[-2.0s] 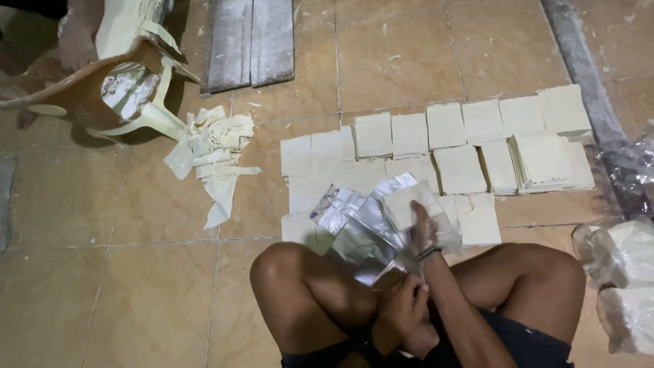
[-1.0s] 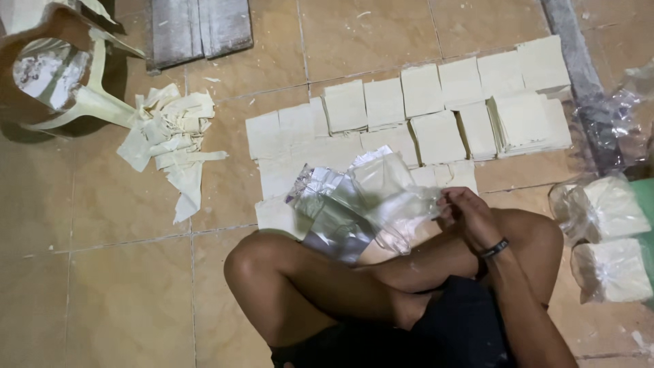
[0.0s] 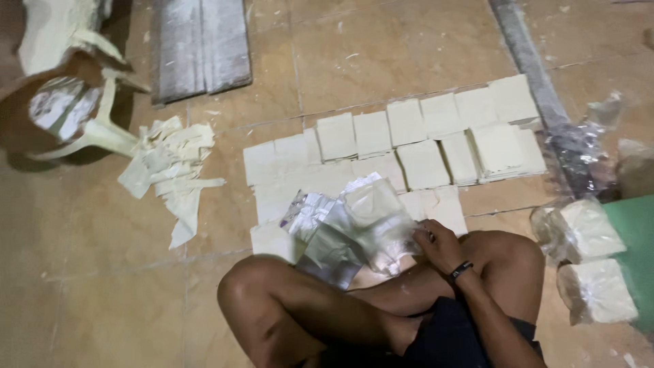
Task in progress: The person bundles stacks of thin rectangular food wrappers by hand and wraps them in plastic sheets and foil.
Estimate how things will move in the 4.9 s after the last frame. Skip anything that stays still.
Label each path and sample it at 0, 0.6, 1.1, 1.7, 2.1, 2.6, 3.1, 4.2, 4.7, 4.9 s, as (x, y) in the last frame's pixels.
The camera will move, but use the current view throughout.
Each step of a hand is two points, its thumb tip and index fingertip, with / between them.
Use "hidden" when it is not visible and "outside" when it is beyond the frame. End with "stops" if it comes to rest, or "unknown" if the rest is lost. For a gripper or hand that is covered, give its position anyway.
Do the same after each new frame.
left hand: (377, 350)/(340, 317) (408, 266)/(393, 256) (382, 266)/(381, 265) (375, 252)/(372, 260) (388, 209)/(391, 198) (367, 204)/(370, 196) (376, 202)/(381, 191) (386, 210)/(389, 205) (380, 202)/(386, 201) (381, 205)/(387, 202)
right hand: (415, 231)/(420, 235) (425, 255)/(426, 257) (424, 255)/(421, 262) (410, 216)/(395, 207) (405, 221)/(394, 213) (410, 203)/(401, 191) (400, 206)/(388, 197) (390, 203)/(390, 198) (390, 220)/(389, 220) (387, 225)/(384, 223)

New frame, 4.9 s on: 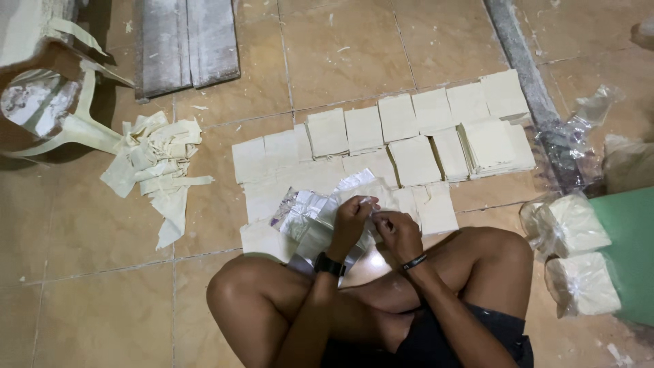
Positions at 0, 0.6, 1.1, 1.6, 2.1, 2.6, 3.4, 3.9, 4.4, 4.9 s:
left hand: (370, 201)/(377, 198) (381, 213)/(383, 209) (369, 206)/(373, 205) (350, 226)/(346, 237) (390, 219)/(374, 183) (394, 209)/(387, 181) (372, 229)/(354, 223) (365, 230)/(358, 242) (373, 205)/(375, 212) (374, 214)/(375, 213)
right hand: (377, 221)/(374, 219) (383, 212)/(384, 199) (385, 213)/(382, 210) (402, 191)/(402, 196) (405, 193)/(401, 200) (405, 193)/(403, 199) (389, 207)/(392, 206) (391, 202)/(388, 202) (387, 216)/(387, 216) (373, 198)/(380, 208)

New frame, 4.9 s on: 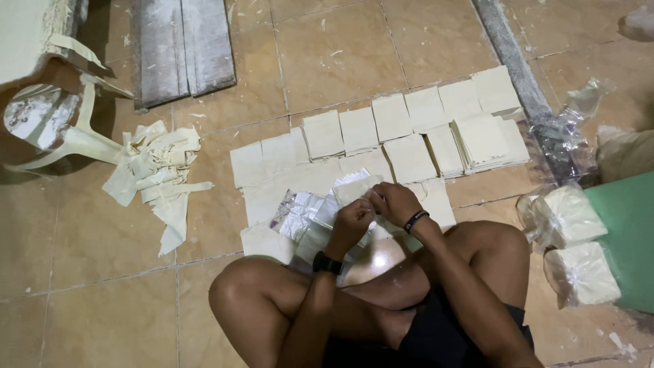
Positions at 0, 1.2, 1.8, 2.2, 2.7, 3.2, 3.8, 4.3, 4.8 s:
stack of wrappers in clear plastic bag: (359, 194) (365, 193) (363, 192) (364, 196) (364, 198) (363, 196) (362, 195) (367, 195) (386, 192)
left hand: (371, 212)/(372, 211) (372, 203)/(376, 209) (366, 208)/(369, 211) (377, 220)/(374, 226) (386, 238)/(381, 230) (371, 218)/(370, 218) (359, 219)/(356, 222) (374, 210)/(343, 206) (386, 195)/(370, 193)
right hand: (369, 196)/(377, 206) (394, 205)/(390, 204) (373, 213)/(374, 211) (373, 222)/(373, 216) (378, 213)/(379, 223) (376, 216)/(374, 217) (388, 210)/(386, 210) (376, 190)/(392, 186) (400, 205)/(408, 209)

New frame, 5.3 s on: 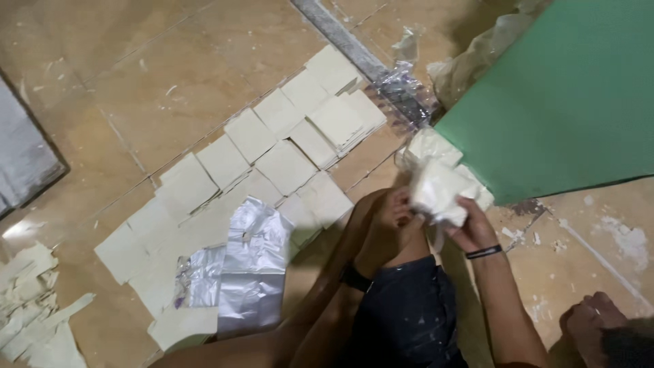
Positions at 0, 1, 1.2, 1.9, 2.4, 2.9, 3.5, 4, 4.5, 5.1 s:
stack of wrappers in clear plastic bag: (442, 190) (463, 193) stops
silvery pack of plastic bags: (253, 266) (261, 246) (263, 245) (260, 227) (255, 232) (251, 232) (248, 235) (244, 237) (242, 244) (236, 245)
left hand: (424, 219)/(402, 187) (252, 275)/(210, 258) (241, 268)/(222, 269) (262, 265)/(251, 246) (245, 250)/(249, 242) (249, 254)/(249, 256) (235, 253)/(242, 251) (237, 247)/(225, 268) (209, 244)/(211, 266) (225, 249)/(228, 250)
right hand: (448, 192)/(443, 188) (292, 253)/(303, 246) (257, 284)/(282, 284) (267, 224)/(269, 230) (272, 235)/(273, 208) (268, 257)/(260, 240) (270, 232)/(263, 226) (269, 236)/(267, 229) (274, 229)/(271, 226) (281, 229)/(279, 227)

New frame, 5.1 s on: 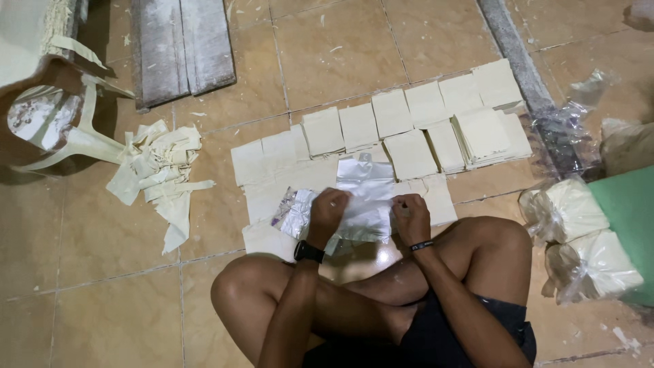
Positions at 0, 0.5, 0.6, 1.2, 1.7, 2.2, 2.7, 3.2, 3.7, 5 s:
clear plastic bag: hidden (371, 192) (381, 210) (367, 252) (384, 251) (394, 226) (385, 207) (392, 212) (394, 230) (389, 221)
left hand: (352, 196)/(353, 198) (374, 220)/(367, 225) (382, 236)/(376, 240) (403, 292)/(407, 283) (369, 226)/(368, 215) (382, 200)/(386, 191) (386, 213)/(375, 223) (380, 205)/(379, 202) (386, 211)/(383, 215) (386, 211)/(384, 213)
right hand: (396, 205)/(395, 202) (397, 184)/(374, 187) (391, 173)/(372, 180) (374, 215)/(356, 232) (401, 192)/(396, 201) (420, 188)/(408, 185) (400, 183)/(395, 175) (407, 187)/(410, 176) (399, 184)/(401, 178) (402, 201)/(389, 211)

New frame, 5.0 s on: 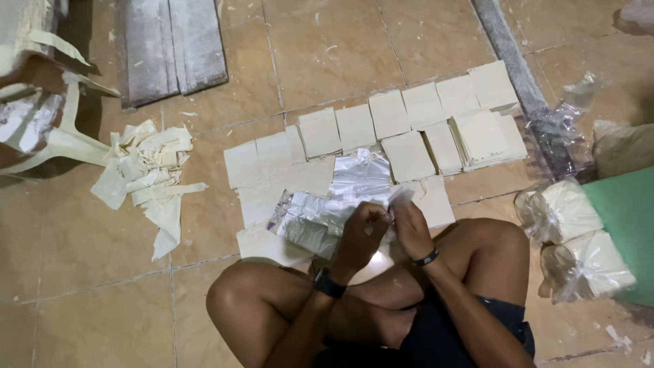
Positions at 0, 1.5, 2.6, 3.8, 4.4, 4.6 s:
clear plastic bag: (390, 225) (375, 209) (372, 223) (364, 212) (344, 216) (329, 194)
left hand: (388, 216)/(386, 218) (373, 208)/(377, 207) (369, 219)/(372, 221) (323, 202)/(317, 189) (312, 202)/(313, 191) (279, 180)/(279, 173)
right hand: (402, 204)/(389, 214) (382, 209)/(384, 214) (379, 220)/(384, 222) (403, 200)/(403, 195) (377, 206)/(372, 200) (360, 185)/(358, 189)

